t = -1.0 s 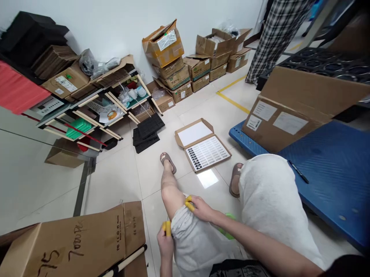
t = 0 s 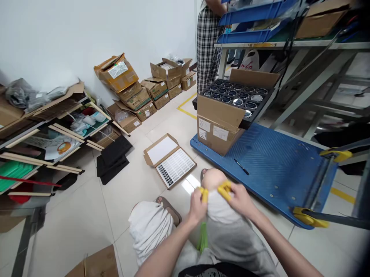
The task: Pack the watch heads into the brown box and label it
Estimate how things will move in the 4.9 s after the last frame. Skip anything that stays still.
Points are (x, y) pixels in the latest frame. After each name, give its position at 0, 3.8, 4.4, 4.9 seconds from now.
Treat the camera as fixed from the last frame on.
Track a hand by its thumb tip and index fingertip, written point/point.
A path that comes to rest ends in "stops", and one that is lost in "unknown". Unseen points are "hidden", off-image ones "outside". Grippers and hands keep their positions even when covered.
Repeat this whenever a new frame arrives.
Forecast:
black foam tray of watch heads: (232, 97) hidden (175, 186) (175, 185)
brown box with white slotted foam: (170, 160) (170, 160) (170, 160) (162, 151)

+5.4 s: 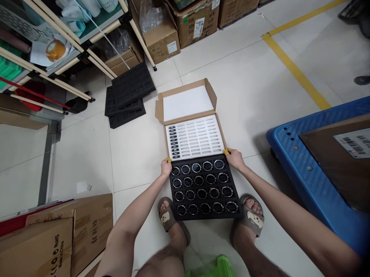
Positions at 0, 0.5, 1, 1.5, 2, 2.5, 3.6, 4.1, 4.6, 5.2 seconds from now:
round black watch head: (219, 165) (219, 165) (220, 165) (223, 163) (217, 147) stops
round black watch head: (208, 166) (208, 166) (208, 166) (208, 165) (205, 149) (209, 149) stops
round black watch head: (196, 168) (196, 168) (196, 168) (196, 168) (196, 168) (196, 168) (196, 168) (196, 168) (196, 168) (219, 143)
round black watch head: (186, 169) (186, 169) (186, 169) (186, 169) (186, 169) hidden hidden hidden (186, 170) (194, 155)
left hand: (171, 159)/(173, 160) (190, 170)/(193, 167) (208, 171)/(205, 166) (209, 167)/(208, 164) (205, 149)/(207, 145) (208, 151)/(210, 149) (207, 153)/(209, 154) (201, 156)/(208, 155) (185, 171)/(183, 169) (195, 156)/(195, 149)
right hand: (225, 151)/(224, 152) (223, 166)/(223, 161) (222, 167)/(222, 163) (224, 164)/(222, 159) (221, 147)/(218, 144) (222, 148)/(219, 147) (222, 150)/(221, 152) (221, 154)/(216, 152) (199, 171)/(196, 169) (222, 145)/(220, 140)

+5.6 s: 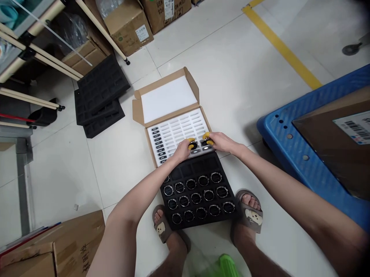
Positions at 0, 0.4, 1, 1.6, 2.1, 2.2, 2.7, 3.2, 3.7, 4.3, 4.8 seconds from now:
left hand: (192, 146)/(196, 140) (196, 149)/(197, 148) (195, 149)/(196, 149) (195, 155)/(199, 149) (200, 160)/(200, 150) (200, 160)/(200, 149) (201, 160)/(201, 149) (193, 151)/(195, 147) (192, 149)/(194, 147) (193, 152)/(195, 150) (190, 152)/(191, 153)
right hand: (211, 142)/(205, 140) (210, 145)/(209, 146) (206, 147)/(204, 144) (210, 147)/(207, 142) (209, 147)/(206, 141) (208, 146)/(207, 140) (210, 143)/(209, 141) (210, 147)/(211, 145) (209, 145)/(209, 143) (210, 148)/(209, 146) (207, 148)/(208, 150)

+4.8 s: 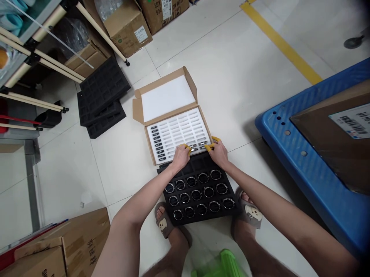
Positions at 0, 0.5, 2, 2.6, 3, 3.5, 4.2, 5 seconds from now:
round black watch head: hidden (165, 176) (192, 141) stops
round black watch head: (215, 175) (215, 175) (200, 137) stops
round black watch head: (169, 187) (169, 187) (169, 187) (169, 187) (169, 187) (169, 188) (168, 189) (190, 135)
round black watch head: (203, 178) (203, 178) (203, 178) (203, 178) (203, 178) (202, 179) (200, 133) (199, 134)
left hand: (190, 150)/(191, 151) (166, 178)/(168, 174) (190, 145)/(194, 143) (193, 144)/(193, 143) (190, 144)/(193, 144) (169, 185)/(173, 182) (168, 188)/(167, 186) (187, 137)/(191, 133)
right hand: (206, 146)/(207, 148) (219, 176)/(219, 173) (205, 139)/(202, 139) (205, 140)/(204, 141) (212, 152)/(207, 148) (205, 180)/(206, 175) (203, 133)/(198, 129) (206, 135)/(201, 133)

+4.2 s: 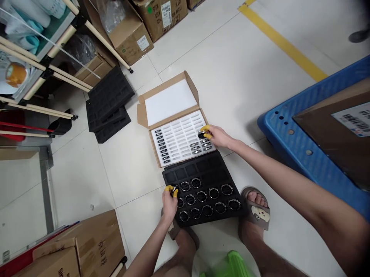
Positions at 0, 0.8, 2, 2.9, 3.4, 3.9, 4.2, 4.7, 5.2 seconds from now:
round black watch head: (173, 191) (193, 138) (193, 141) stops
round black watch head: (185, 186) (185, 186) (185, 186) (181, 180) (189, 134) (192, 136) stops
round black watch head: (196, 183) (196, 183) (196, 183) (194, 181) (202, 129) (200, 133) stops
round black watch head: (180, 202) (180, 202) (180, 202) (180, 202) (180, 202) (180, 202) (180, 202) (180, 202) (180, 193)
left hand: (174, 190)/(172, 188) (190, 139)/(194, 135) (182, 174)/(186, 172) (182, 181)/(180, 178) (189, 132)/(192, 128) (191, 138)/(193, 137) (189, 138)/(191, 139) (189, 147)/(195, 143) unknown
right hand: (205, 135)/(201, 131) (209, 136)/(204, 135) (205, 137)/(201, 137) (200, 183)/(197, 180) (207, 128)/(202, 125) (206, 132)/(203, 132) (206, 132)/(205, 134) (210, 138)/(203, 136) (231, 195)/(230, 190)

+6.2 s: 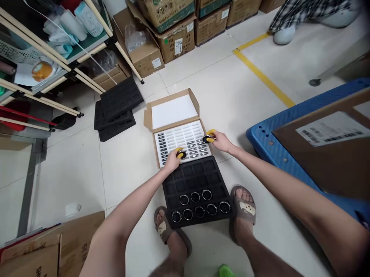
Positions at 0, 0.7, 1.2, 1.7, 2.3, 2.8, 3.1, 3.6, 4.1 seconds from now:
round black watch head: (182, 155) (191, 138) stops
round black watch head: (207, 139) (199, 134) stops
round black watch head: (184, 199) (184, 199) (184, 199) (184, 199) (184, 199) (184, 200) (185, 199) (188, 133) (190, 134)
round black watch head: (206, 195) (206, 195) (206, 195) (206, 195) (206, 195) (207, 195) (207, 187) (198, 130) (198, 132)
left hand: (182, 154)/(184, 149) (188, 139)/(192, 138) (189, 140)/(190, 141) (190, 141)/(192, 142) (180, 193)/(184, 191) (182, 205)/(182, 199) (182, 202)/(185, 196) (187, 132)/(190, 128) (189, 135)/(191, 134)
right hand: (209, 140)/(207, 136) (204, 134)/(201, 133) (202, 136)/(202, 137) (200, 139)/(200, 137) (202, 147)/(200, 144) (210, 197)/(209, 193) (208, 187)/(206, 183) (203, 129)/(199, 127) (202, 133)/(200, 133)

